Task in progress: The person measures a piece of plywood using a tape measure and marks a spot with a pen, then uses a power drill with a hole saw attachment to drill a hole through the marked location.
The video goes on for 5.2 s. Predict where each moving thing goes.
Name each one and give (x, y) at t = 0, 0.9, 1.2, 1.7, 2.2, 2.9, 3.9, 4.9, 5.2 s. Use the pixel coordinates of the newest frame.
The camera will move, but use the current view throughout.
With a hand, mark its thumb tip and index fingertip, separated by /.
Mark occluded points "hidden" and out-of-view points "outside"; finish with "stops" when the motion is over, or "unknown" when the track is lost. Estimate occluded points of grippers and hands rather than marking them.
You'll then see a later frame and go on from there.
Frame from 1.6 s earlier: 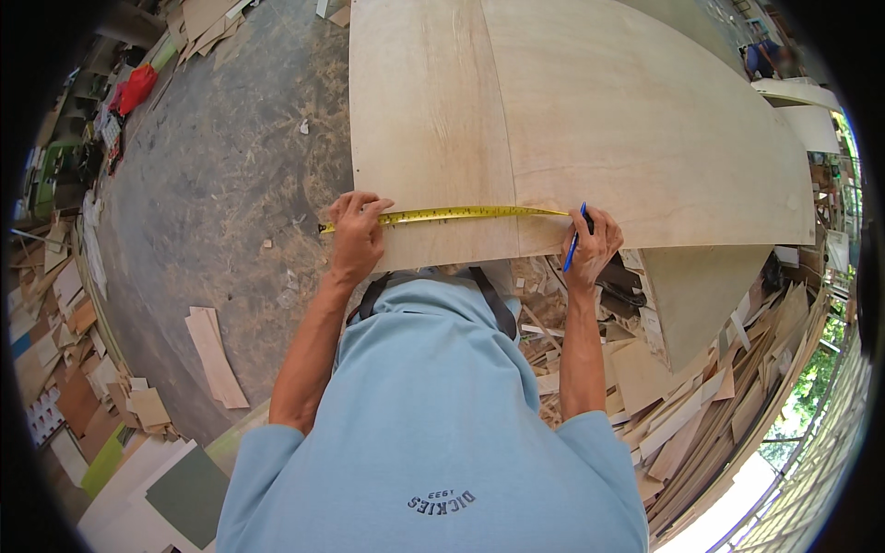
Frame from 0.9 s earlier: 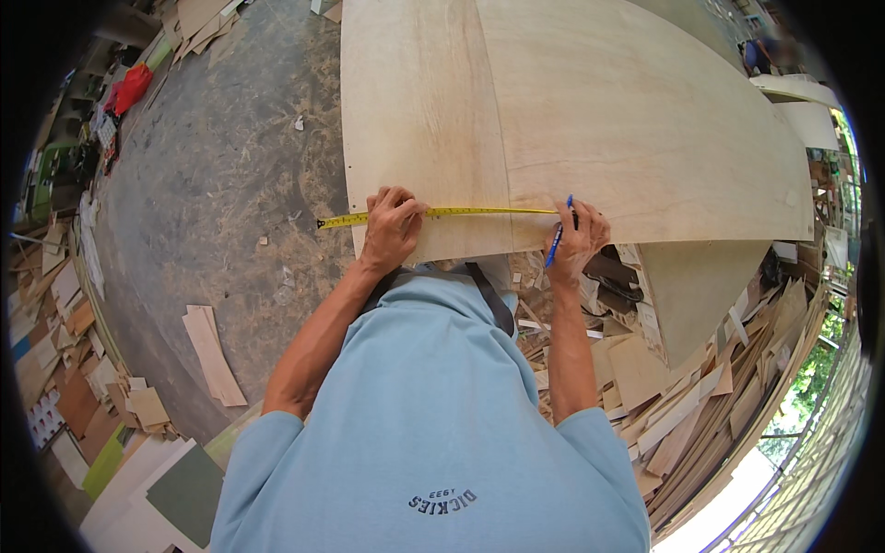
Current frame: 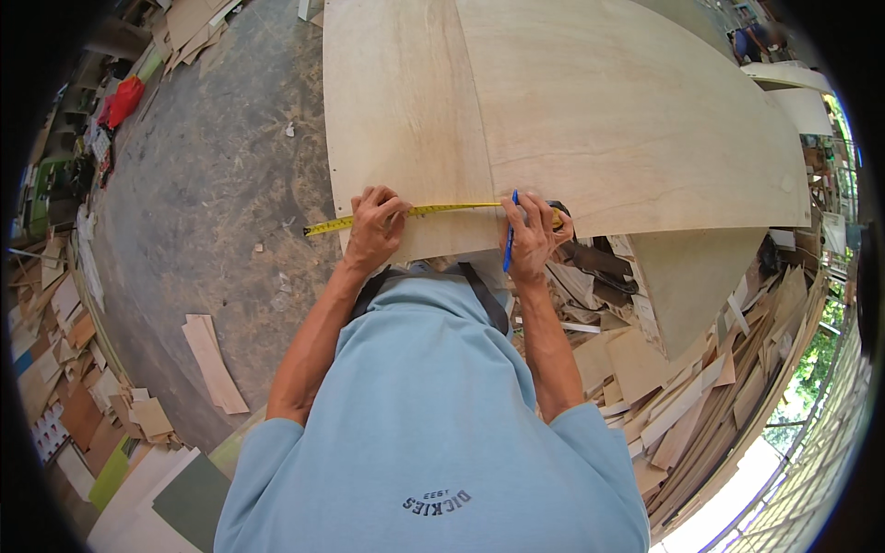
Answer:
black and yellow tape measure: (556, 216) (554, 217) (547, 218) (534, 217) (535, 217) (535, 216) (534, 216) (523, 215) (551, 227)
blue pen: (510, 232) (504, 228) (501, 225) (502, 237) (505, 224) (500, 222) (499, 222) (530, 232) (560, 250)
left hand: (401, 217)/(407, 211) (409, 209)/(460, 205) (412, 208)/(458, 206) (411, 207)/(456, 206) (409, 204)/(445, 209) (410, 206)/(446, 210) (408, 206)/(453, 207) (420, 187)/(452, 180) (495, 197)/(498, 195)
right hand: (510, 221)/(505, 200) (503, 215)/(501, 197) (499, 217)/(498, 191) (475, 223)/(478, 213) (475, 215)/(476, 208) (473, 214)/(475, 208) (473, 215)/(475, 209) (512, 213)/(524, 188) (536, 219)/(552, 198)

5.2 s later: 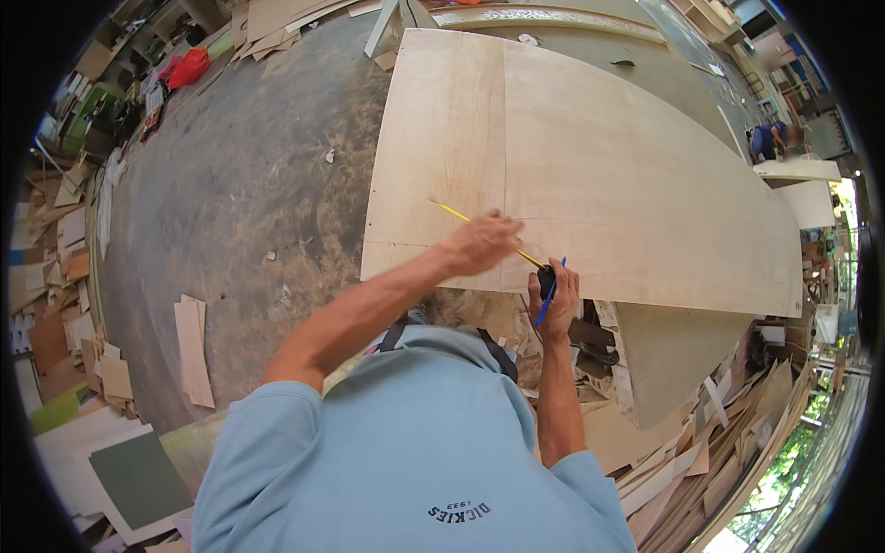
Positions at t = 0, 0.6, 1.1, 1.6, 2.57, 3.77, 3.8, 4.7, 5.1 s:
black and yellow tape measure: (546, 278) (658, 364) stops
blue pen: (550, 293) (654, 369) (664, 359) (580, 205) (545, 194) stops
orange power drill with hole saw: hidden hidden outside outside outside (470, 4) (466, 0) (259, 189) (291, 301)
left hand: (502, 250)/(505, 249) (354, 327)/(351, 310) (359, 394)/(355, 386) (296, 356)/(297, 347) (263, 214)/(266, 214) outside outside (316, 199)/(326, 222) (346, 321)/(348, 344)
right hand: (534, 277)/(552, 259) (654, 346)/(667, 359) (665, 348)/(682, 357) (574, 225)/(578, 240) (534, 119)/(553, 129) (452, 22)/(487, 28) (446, 19)/(482, 24) (228, 241)/(266, 269) (241, 330)/(271, 354)

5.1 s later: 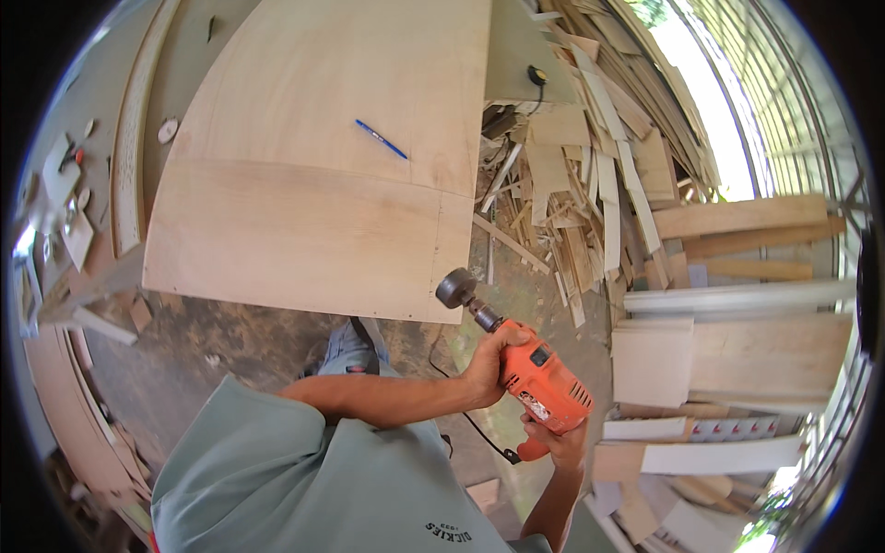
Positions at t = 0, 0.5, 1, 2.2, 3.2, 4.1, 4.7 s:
orange power drill with hole saw: (536, 376) (584, 281) (576, 254) (532, 122) (515, 126) stops
left hand: (522, 335)/(530, 334) (552, 249)/(560, 251) (522, 249)/(540, 233) (483, 232)/(478, 223) (501, 142)/(479, 124) stops
right hand: (526, 426)/(538, 399) (595, 324)/(592, 294) (602, 252)/(585, 211) (576, 125)/(547, 103) (573, 108)/(538, 84) (581, 106)/(545, 76) (585, 113)/(551, 78)

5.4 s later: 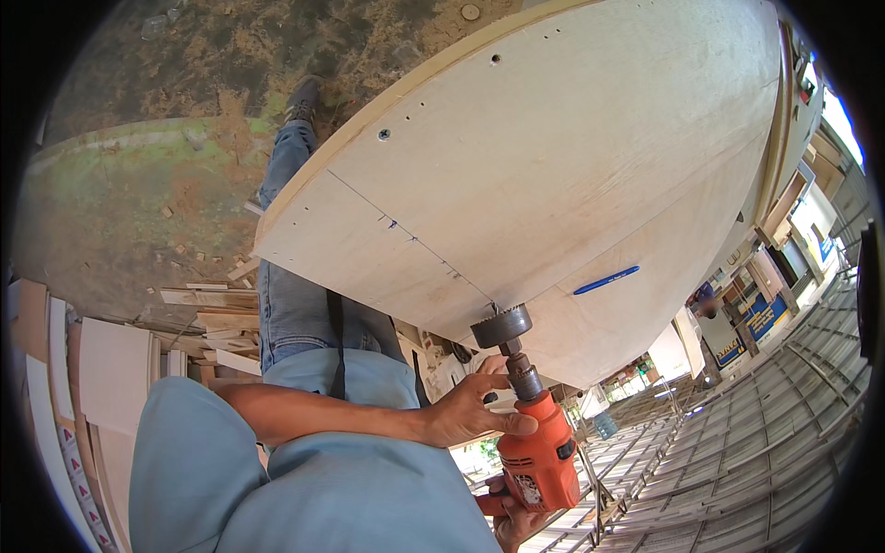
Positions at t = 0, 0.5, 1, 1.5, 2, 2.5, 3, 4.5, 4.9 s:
orange power drill with hole saw: (535, 445) (525, 454) (468, 459) (526, 483) (523, 482) (525, 488) (504, 467) (510, 449) (507, 450)
left hand: (527, 431)/(541, 397) (505, 419)/(534, 397) (386, 414)/(394, 414) (409, 455)/(400, 421) (312, 287)/(318, 301) (313, 270)/(316, 280) (327, 253)/(329, 260) (542, 543)/(564, 472) (541, 546)/(562, 472)
right hand: (509, 501)/(552, 465) (493, 510)/(544, 475) (432, 539)/(501, 476) (491, 519)/(542, 482) (500, 505)/(540, 478) (483, 504)/(550, 477) (456, 504)/(532, 455) (464, 524)/(539, 463) (454, 522)/(542, 470)

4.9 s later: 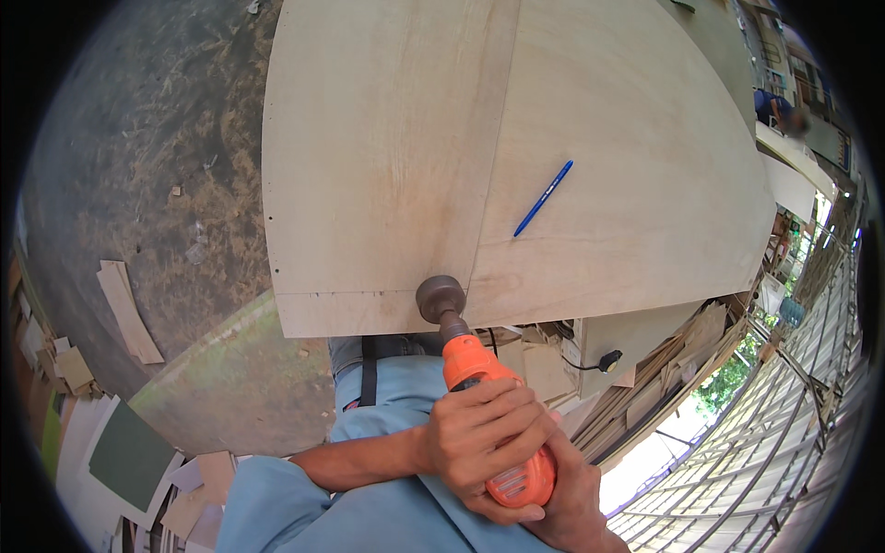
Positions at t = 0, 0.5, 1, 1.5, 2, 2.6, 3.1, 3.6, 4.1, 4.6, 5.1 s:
orange power drill with hole saw: (487, 406) (484, 406) (485, 403) (478, 400) (493, 396) (500, 390) stops
left hand: (547, 505)/(548, 417) (540, 506)/(546, 415) (541, 502)/(546, 412) (535, 491)/(534, 408) (543, 488)/(538, 400) (558, 472)/(558, 410) (555, 472)/(555, 411) stops
right hand: (493, 487)/(548, 420) (494, 487)/(533, 423) (493, 489)/(526, 421) (494, 478)/(522, 412) (536, 481)/(554, 429) (525, 476)/(541, 435) (524, 473)/(541, 436) (524, 471)/(541, 438) (520, 471)/(541, 439) (522, 468)/(541, 439) (527, 465)/(542, 435)

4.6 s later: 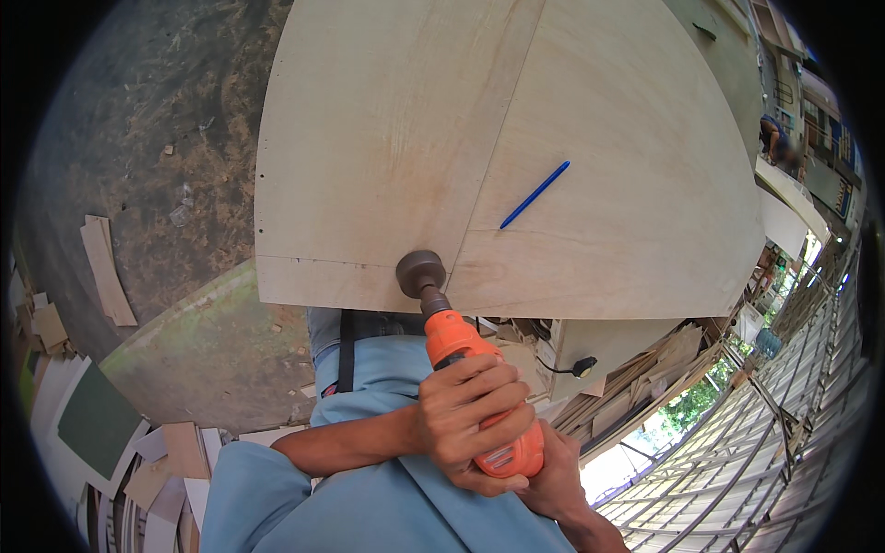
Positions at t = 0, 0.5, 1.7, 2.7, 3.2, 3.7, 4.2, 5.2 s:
left hand: (529, 472)/(524, 408) (528, 469)/(527, 407) (540, 463)/(533, 402) (544, 459)/(534, 399) stops

